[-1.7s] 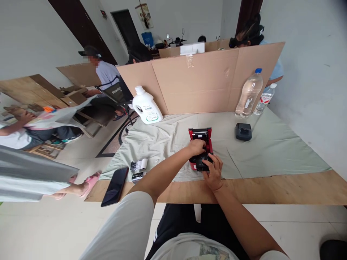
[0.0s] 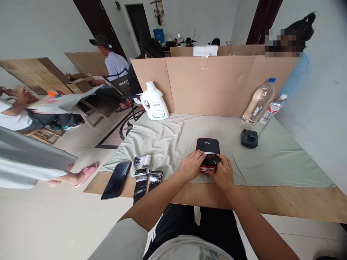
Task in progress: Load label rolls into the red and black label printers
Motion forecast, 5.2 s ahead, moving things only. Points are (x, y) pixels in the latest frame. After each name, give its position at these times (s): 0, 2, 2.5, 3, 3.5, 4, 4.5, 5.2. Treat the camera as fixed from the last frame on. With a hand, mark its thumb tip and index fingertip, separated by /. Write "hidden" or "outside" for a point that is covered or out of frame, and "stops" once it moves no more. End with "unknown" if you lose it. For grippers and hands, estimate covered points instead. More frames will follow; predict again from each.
red and black label printer: (208, 154) (164, 129) stops
small black label printer: (249, 139) (249, 139) (247, 138) (209, 155) (206, 160) stops
left hand: (200, 167)/(208, 156) (151, 143)/(147, 142) (208, 184)/(212, 172) (203, 180)/(206, 173) (196, 169)/(200, 159) (199, 157)/(200, 156) (201, 157)/(201, 149) (200, 160)/(206, 149)
right hand: (207, 168)/(214, 157) (217, 149)/(224, 139) (242, 141)/(257, 136) (207, 163)/(215, 153) (201, 170)/(209, 160) (204, 172)/(207, 162) stops

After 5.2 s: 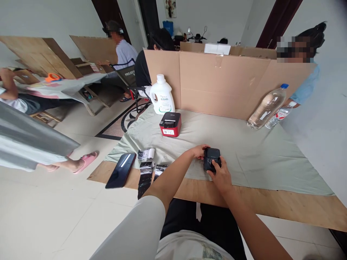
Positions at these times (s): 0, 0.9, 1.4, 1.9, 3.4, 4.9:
black marbled label roll with long tail: (145, 178) (145, 178) (145, 178) (145, 178) (145, 178) (216, 163)
black marbled label roll with short tail: hidden hidden (213, 154) hidden (163, 155) (162, 156)
left hand: (205, 158)/(211, 148) (210, 153)/(210, 143) (209, 145)/(205, 140) unknown
right hand: (210, 169)/(212, 161) (208, 168)/(217, 150) (216, 169)/(222, 158) (219, 167)/(220, 160) (211, 170)/(220, 159) (219, 169)/(218, 160)

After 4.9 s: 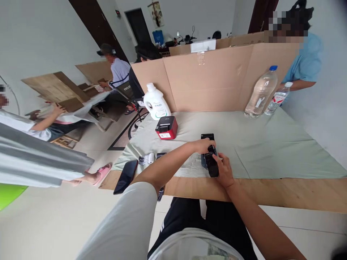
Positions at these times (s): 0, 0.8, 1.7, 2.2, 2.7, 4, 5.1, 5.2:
red and black label printer: (166, 128) (166, 128) (166, 128) (166, 128) (166, 128) (166, 128) (210, 148) (210, 149)
small black label printer: (209, 154) (208, 154) (210, 158) (209, 157) (206, 153) (254, 132) stops
left hand: (207, 152)/(215, 149) (207, 152)/(210, 149) (207, 161)/(208, 150) (204, 170)/(209, 152) (202, 168)/(199, 155) (154, 124)/(157, 126) (202, 149)/(201, 144) (203, 150)/(202, 146)
right hand: (216, 165)/(213, 156) (217, 167)/(209, 159) (211, 167)/(212, 154) (210, 167)/(212, 152) (201, 160)/(213, 147) (205, 145)/(209, 136) (218, 158)/(217, 147) (217, 162)/(218, 150)

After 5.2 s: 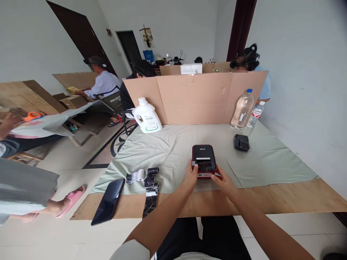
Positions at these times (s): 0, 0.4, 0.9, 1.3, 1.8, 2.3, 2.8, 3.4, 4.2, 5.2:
black marbled label roll: hidden hidden hidden hidden (203, 159) (204, 162) (203, 162) (182, 163) (134, 167) (137, 174)
left hand: (197, 162)/(196, 158) (193, 161)/(189, 155) (193, 163)/(197, 154) (194, 164)/(197, 153) (196, 155)/(194, 141) (203, 156)/(205, 154) (204, 161)/(203, 158) (180, 156)/(183, 155) (138, 160)/(142, 158) (196, 148)/(197, 137)
right hand: (212, 173)/(212, 161) (213, 167)/(212, 159) (205, 173)/(205, 168) (206, 173)/(204, 168) (207, 173)/(205, 167) (211, 173)/(215, 162) stops

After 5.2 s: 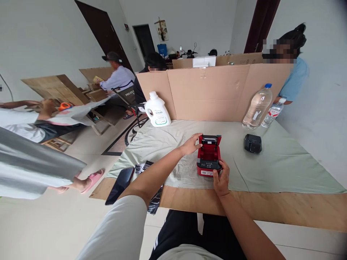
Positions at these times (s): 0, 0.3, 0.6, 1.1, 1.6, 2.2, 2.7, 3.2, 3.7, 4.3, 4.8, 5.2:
red and black label printer: (209, 157) (209, 156) (209, 157) (209, 157) (209, 156) (209, 156) (209, 157) (209, 160) (209, 158) (208, 159) (182, 139) (162, 136)
black marbled label roll with short tail: (158, 168) (158, 168) (159, 168) (175, 167) (210, 159) (207, 160) (208, 159) (208, 159) hidden hidden hidden hidden
left hand: (202, 145)/(203, 134) (184, 151)/(188, 143) (159, 167)/(163, 162) (176, 165)/(178, 160) (208, 156)/(210, 151) (208, 158)/(208, 157) (205, 143)/(212, 143) (202, 153)/(209, 147) (205, 171)/(208, 159) (200, 161)/(197, 153) (175, 140)/(175, 135) (157, 134)/(158, 131)
right hand: (215, 170)/(219, 161) (215, 170)/(219, 161) (215, 170)/(219, 161) (212, 171)/(219, 161) (212, 171)/(212, 164) (209, 166)/(210, 161) (209, 166)/(209, 162) (207, 169)/(209, 162) (206, 168)/(208, 160) (212, 171)/(220, 157) (181, 150)/(185, 138) (160, 143)/(165, 132)

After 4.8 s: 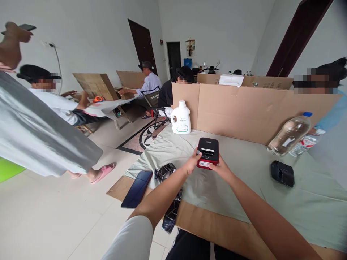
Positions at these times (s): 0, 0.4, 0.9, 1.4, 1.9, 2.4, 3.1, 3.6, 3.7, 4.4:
red and black label printer: (208, 152) (186, 145) stops
small black label printer: (282, 173) (282, 173) (282, 173) (275, 172) (234, 187) (232, 189) (232, 191) (232, 190) (232, 191) (232, 188)
left hand: (201, 151)/(200, 146) (182, 142)/(182, 138) (199, 167)/(198, 159) (223, 214)/(228, 201) (220, 203)/(224, 194) (220, 186)/(222, 186) (223, 184)/(222, 183) stops
right hand: (207, 164)/(211, 152) (184, 151)/(189, 141) (242, 158)/(250, 153) (270, 174)/(286, 172) (229, 195)/(243, 185) (231, 199)/(236, 189) (233, 199)/(234, 189) (236, 194)/(238, 186) (239, 191)/(238, 184) (242, 177)/(239, 176)

